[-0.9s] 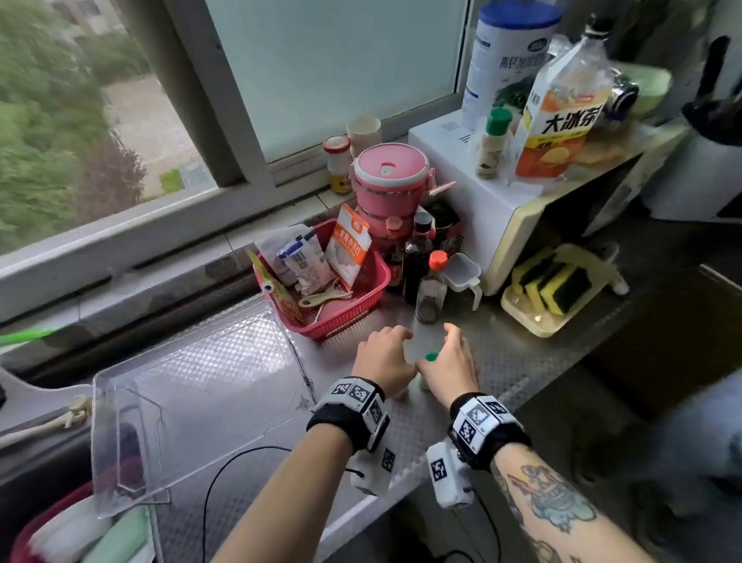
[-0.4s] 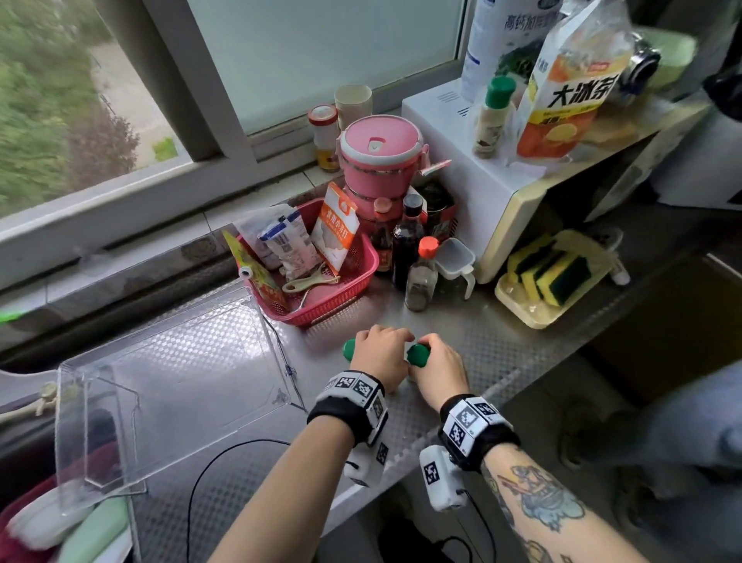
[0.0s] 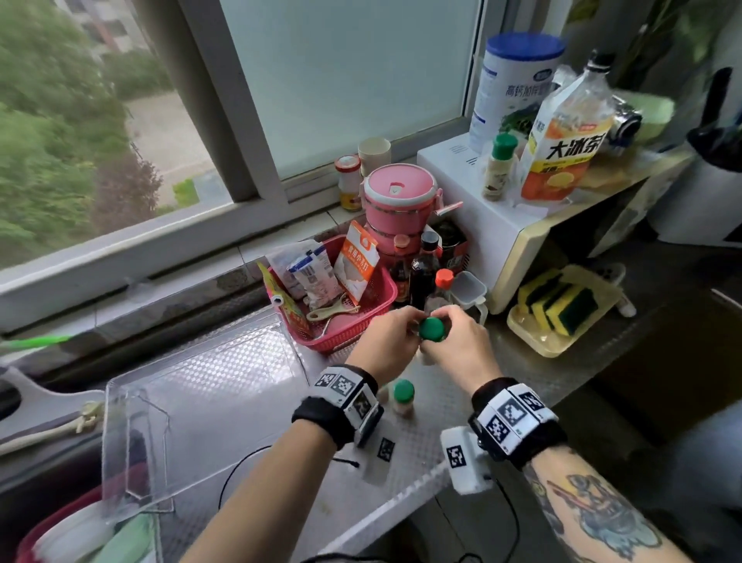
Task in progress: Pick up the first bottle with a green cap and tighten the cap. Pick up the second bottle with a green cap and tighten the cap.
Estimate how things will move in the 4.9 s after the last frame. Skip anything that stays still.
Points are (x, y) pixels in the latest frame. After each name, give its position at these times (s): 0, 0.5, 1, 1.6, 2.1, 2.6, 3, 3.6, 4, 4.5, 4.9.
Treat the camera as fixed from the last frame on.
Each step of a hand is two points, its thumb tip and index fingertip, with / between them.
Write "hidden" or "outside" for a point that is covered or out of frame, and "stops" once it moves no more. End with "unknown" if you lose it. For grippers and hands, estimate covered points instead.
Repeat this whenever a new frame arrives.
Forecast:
green-capped bottle of pale seasoning: (430, 340) (262, 321) (248, 326) (254, 324) stops
green-capped bottle of brown seasoning: (402, 397) (402, 397) (402, 397) (402, 397) (402, 397) (402, 397) (403, 400) (275, 360) (209, 351) (218, 340) (221, 338)
left hand: (416, 334)/(427, 316) (246, 317)/(256, 301) (240, 322)/(241, 311) (242, 326)/(237, 307) (318, 317)/(318, 309) (400, 398)/(393, 381) (401, 408)/(400, 391) (271, 355)/(275, 341) (203, 348)/(209, 337) (209, 328)/(214, 327) (210, 328)/(213, 326)
right hand: (423, 344)/(430, 320) (256, 326)/(256, 300) (249, 333)/(240, 309) (251, 334)/(255, 292) (321, 317)/(326, 296) (400, 401)/(409, 368) (402, 409)/(403, 392) (268, 364)/(275, 342) (213, 355)/(220, 326) (215, 334)/(223, 322) (215, 334)/(223, 324)

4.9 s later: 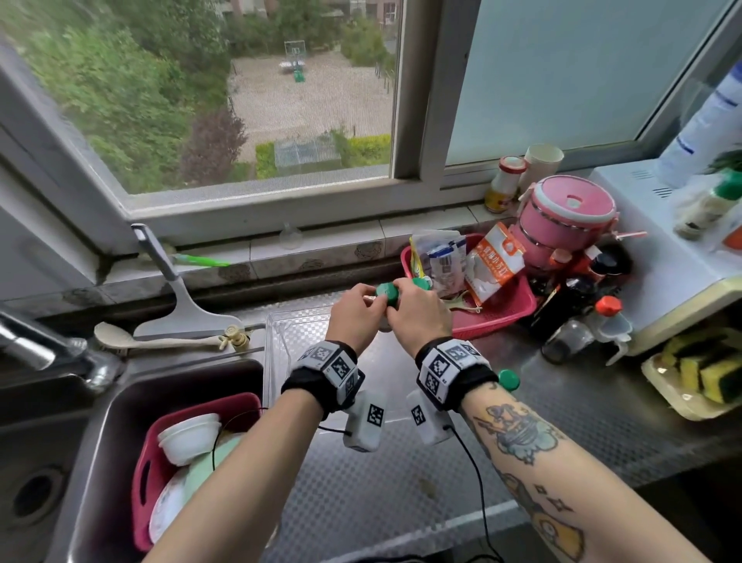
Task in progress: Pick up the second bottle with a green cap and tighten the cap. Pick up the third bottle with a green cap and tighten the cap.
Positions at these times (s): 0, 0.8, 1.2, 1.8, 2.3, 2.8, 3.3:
green-capped spice bottle: (507, 382) (507, 382) (507, 382) (518, 375) (469, 337) (359, 310) (358, 306)
left hand: (384, 292)/(380, 290) (485, 316)/(485, 311) (519, 369)/(503, 348) (517, 371)/(511, 359) (470, 324)/(473, 306) (351, 304)/(351, 297) (351, 296)/(351, 293)
right hand: (388, 299)/(392, 291) (500, 332)/(499, 327) (515, 390)/(534, 351) (519, 388)/(512, 368) (459, 347)/(463, 321) (356, 316)/(364, 299) (358, 305)/(366, 294)

